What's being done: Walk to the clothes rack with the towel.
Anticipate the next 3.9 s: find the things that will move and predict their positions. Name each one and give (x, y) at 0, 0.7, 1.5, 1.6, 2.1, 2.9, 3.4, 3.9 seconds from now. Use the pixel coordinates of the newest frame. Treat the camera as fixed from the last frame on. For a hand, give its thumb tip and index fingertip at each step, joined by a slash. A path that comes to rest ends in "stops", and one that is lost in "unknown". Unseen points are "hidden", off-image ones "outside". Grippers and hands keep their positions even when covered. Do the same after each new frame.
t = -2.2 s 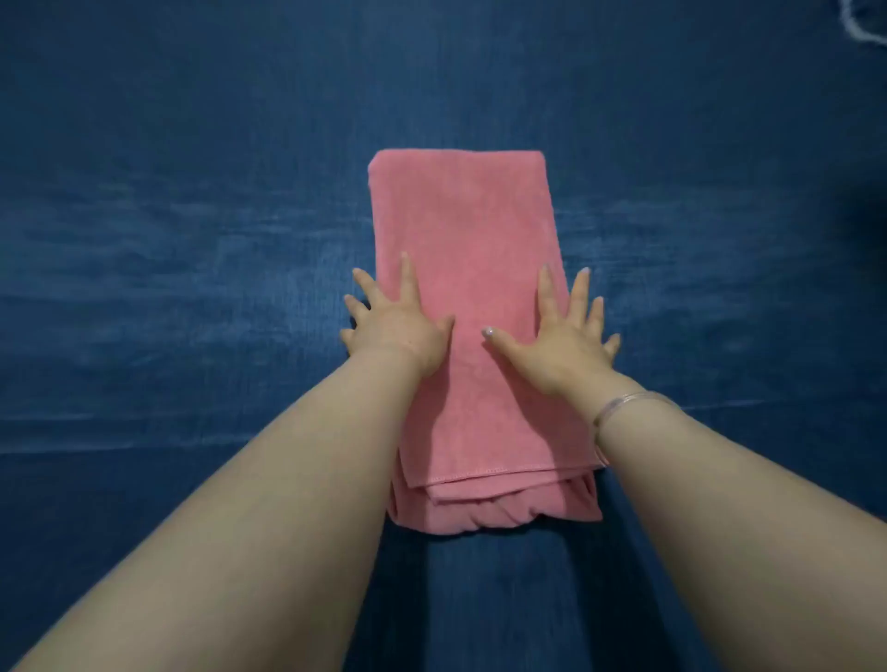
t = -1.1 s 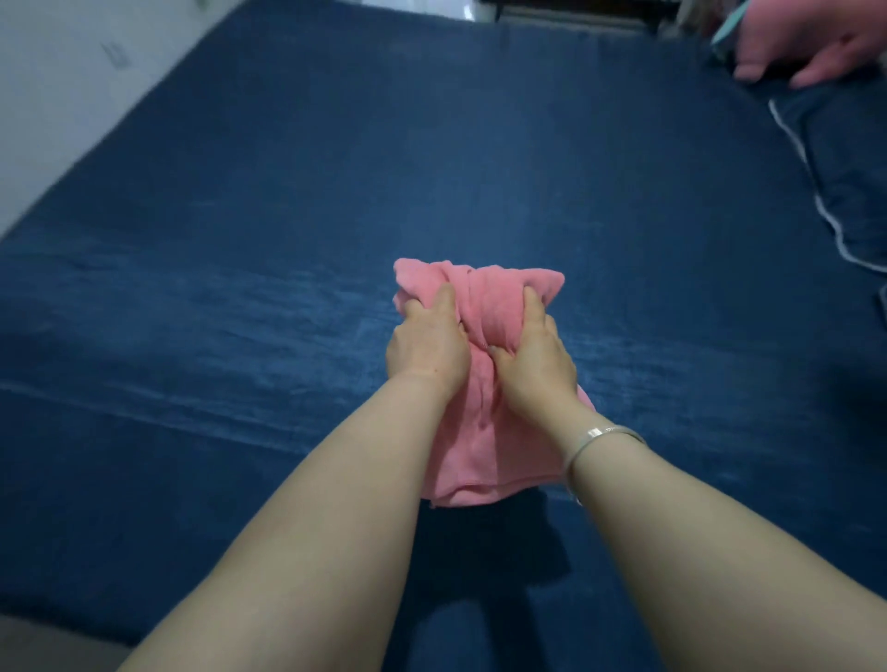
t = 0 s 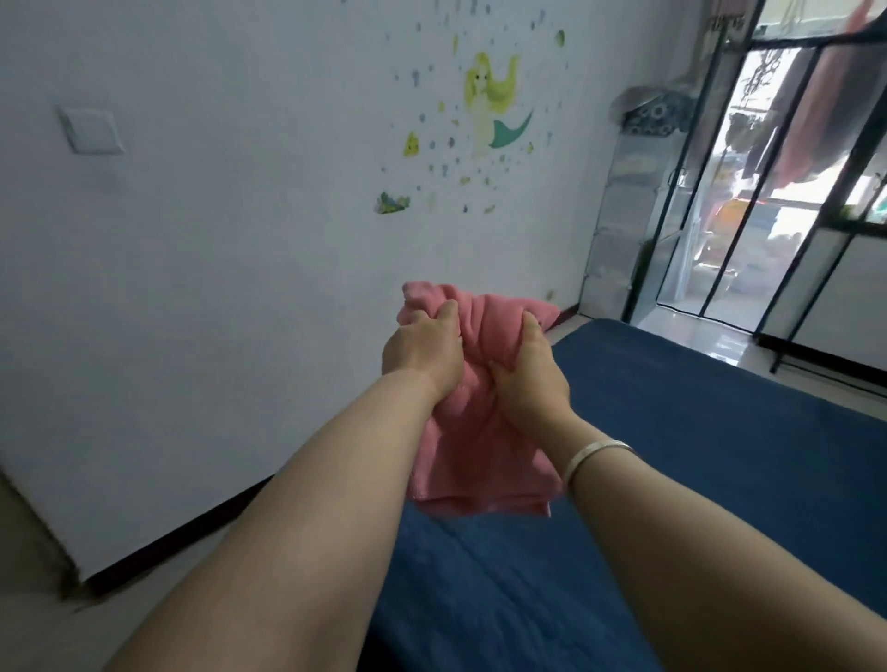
pink towel: (481, 398) (339, 273) (338, 238) (351, 237) (423, 215) (519, 201) (579, 192) (612, 189)
left hand: (451, 330)/(446, 318) (325, 232)/(322, 226) (342, 209)/(350, 202) (356, 208)/(364, 201) (429, 191)/(436, 183) (526, 181)/(529, 178) (584, 173)/(586, 170) (618, 172)/(618, 170)
right hand: (492, 355)/(528, 310) (353, 249)/(379, 219) (352, 219)/(377, 201) (366, 219)/(389, 202) (437, 199)/(457, 184) (531, 186)/(550, 173) (591, 179)/(608, 166) (624, 177)/(639, 166)

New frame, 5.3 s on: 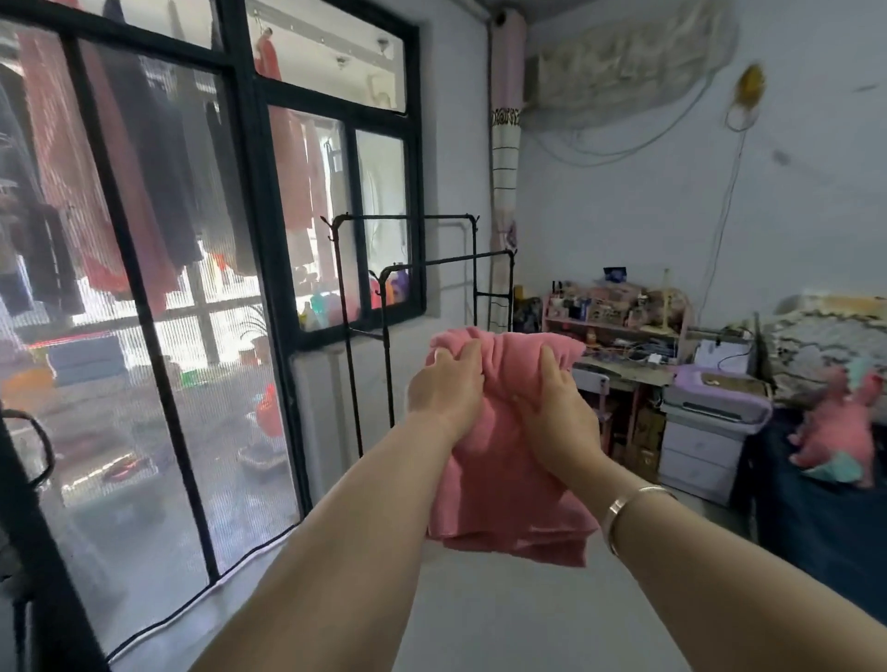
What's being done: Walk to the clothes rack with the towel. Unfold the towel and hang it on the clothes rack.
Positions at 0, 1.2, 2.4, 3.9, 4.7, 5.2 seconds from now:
pink towel: (504, 443) (553, 300) (519, 266) (467, 273) stops
left hand: (471, 369)/(469, 356) (539, 269)/(535, 260) (508, 248)/(504, 237) (451, 250)/(442, 255) (458, 251)/(446, 254) (464, 270)/(451, 272)
right hand: (518, 389)/(547, 340) (558, 276)/(570, 254) (520, 252)/(524, 236) (468, 251)/(464, 250) (466, 256)/(460, 249) (475, 268)/(476, 259)

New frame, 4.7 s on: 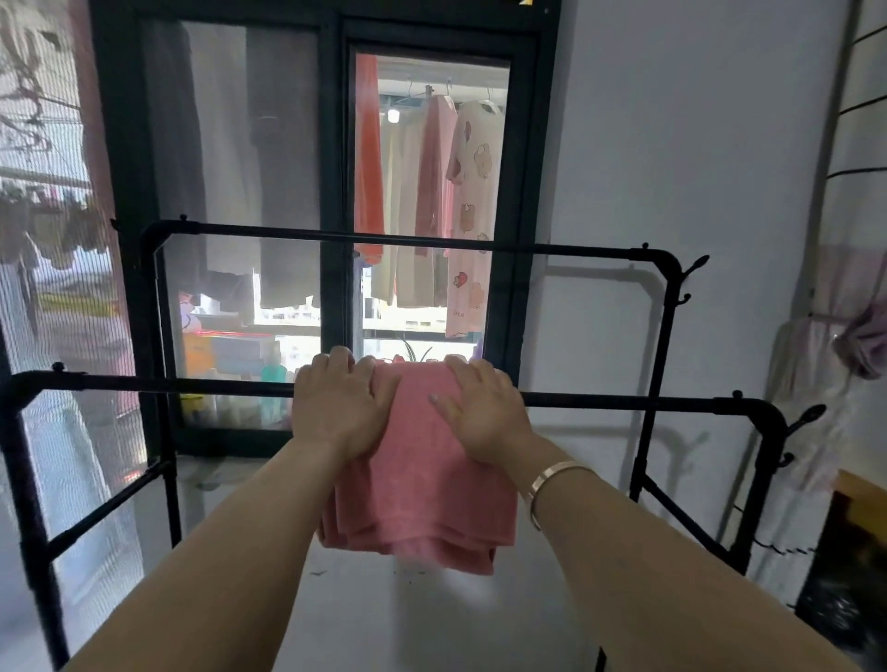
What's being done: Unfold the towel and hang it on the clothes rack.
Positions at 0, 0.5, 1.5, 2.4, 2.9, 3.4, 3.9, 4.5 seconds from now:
pink towel: (419, 454) (411, 449) (409, 457) (401, 454) (409, 454) (410, 429) (409, 440) (419, 437)
left hand: (388, 368)/(368, 363) (375, 446)/(329, 435) (371, 474)/(351, 442) (394, 466)/(412, 440) (384, 429)/(365, 356) (392, 428)/(354, 347) (402, 407)/(379, 370) (403, 401)/(390, 358)
right hand: (436, 389)/(450, 355) (449, 448)/(491, 408) (469, 481)/(489, 481) (429, 437)/(415, 434) (436, 440)/(426, 431) (455, 354)/(425, 314) (439, 386)/(426, 361) (427, 373)/(460, 322)

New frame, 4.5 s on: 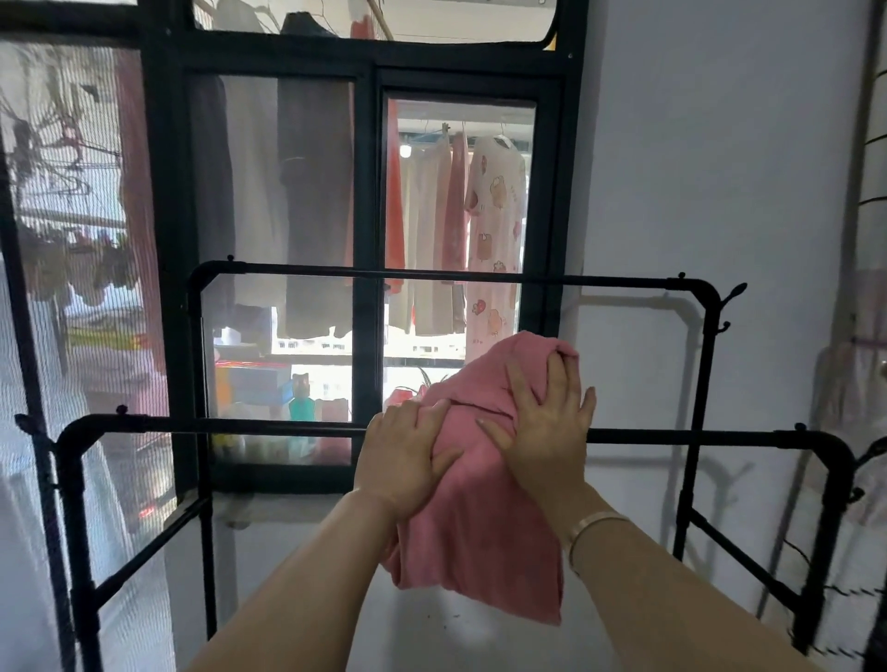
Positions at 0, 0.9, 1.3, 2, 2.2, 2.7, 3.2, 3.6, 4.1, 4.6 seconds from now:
pink towel: (478, 478) (472, 527) (476, 526) (476, 518) (471, 518) (470, 516) (470, 531) (470, 535) (477, 543) (470, 549)
left hand: (460, 440)/(443, 395) (442, 411)/(441, 418) (436, 410)/(430, 429) (447, 389)/(432, 417) (455, 395)/(434, 423) (454, 408)/(448, 405) (449, 419)/(437, 410) (442, 381)/(433, 428) (450, 430)/(451, 415) (432, 435)/(447, 420)
right hand: (484, 411)/(515, 359) (500, 414)/(502, 438) (500, 401)/(496, 419) (515, 392)/(517, 421) (496, 386)/(513, 404) (495, 405)/(495, 410) (478, 427)/(509, 384) (508, 391)/(503, 403) (506, 426)/(498, 424) (504, 405)/(488, 403)

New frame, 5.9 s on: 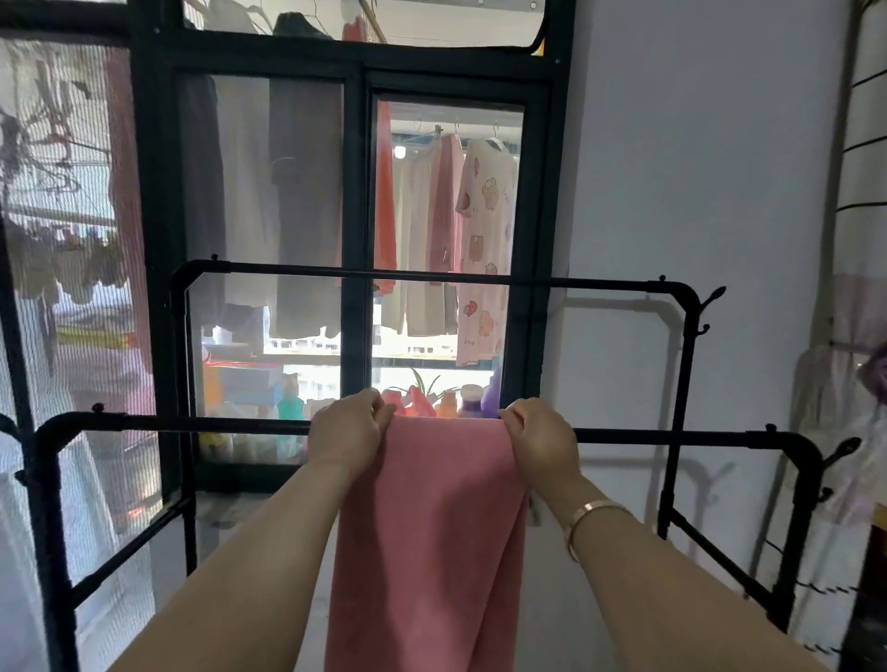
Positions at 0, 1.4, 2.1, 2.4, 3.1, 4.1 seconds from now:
pink towel: (434, 538) (448, 567) (444, 546) (440, 543) (435, 541) (410, 540)
left hand: (391, 400)/(380, 414) (444, 429)/(441, 420) (432, 409)/(422, 422) (459, 420)/(452, 420) (395, 392)/(396, 406) (323, 389)/(336, 396)
right hand: (510, 408)/(509, 432) (530, 422)/(538, 437) (483, 394)/(475, 400) (479, 410)/(473, 443) (490, 423)/(472, 400) (431, 434)/(430, 417)

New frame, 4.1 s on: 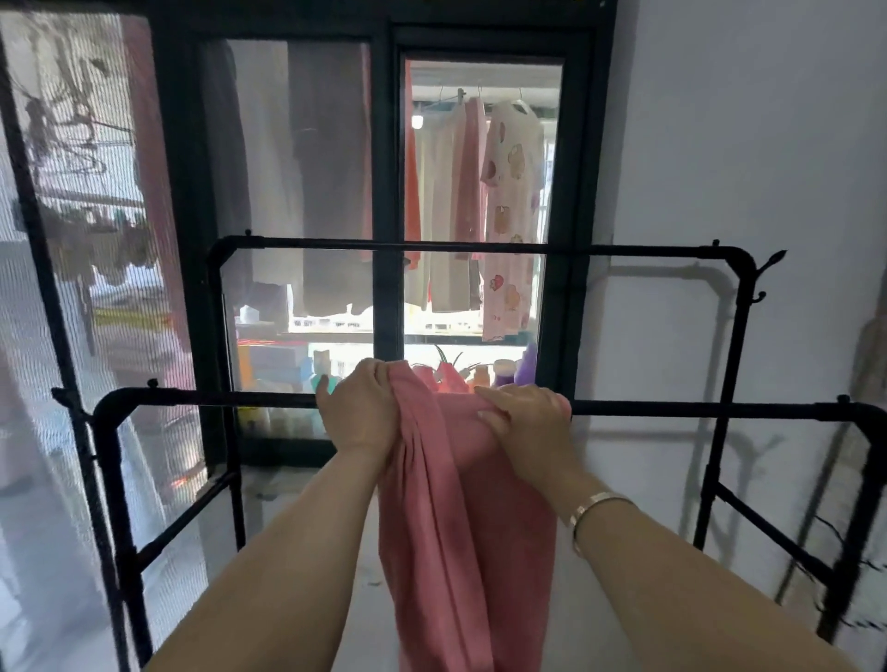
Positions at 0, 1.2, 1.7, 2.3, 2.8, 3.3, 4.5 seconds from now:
pink towel: (464, 515) (430, 537) (421, 543) (398, 541) (391, 544) (385, 551) (371, 558)
left hand: (370, 364)/(382, 372) (302, 385)/(314, 383) (385, 382)/(396, 386) (296, 388)/(305, 404) (304, 394)/(305, 405) (201, 416)/(209, 377) (212, 393)/(199, 402)
right hand: (482, 409)/(479, 392) (434, 389)/(424, 401) (412, 397)/(407, 381) (362, 400)/(366, 376) (376, 391)/(366, 403) (383, 391)/(371, 394) (310, 399)/(311, 390)

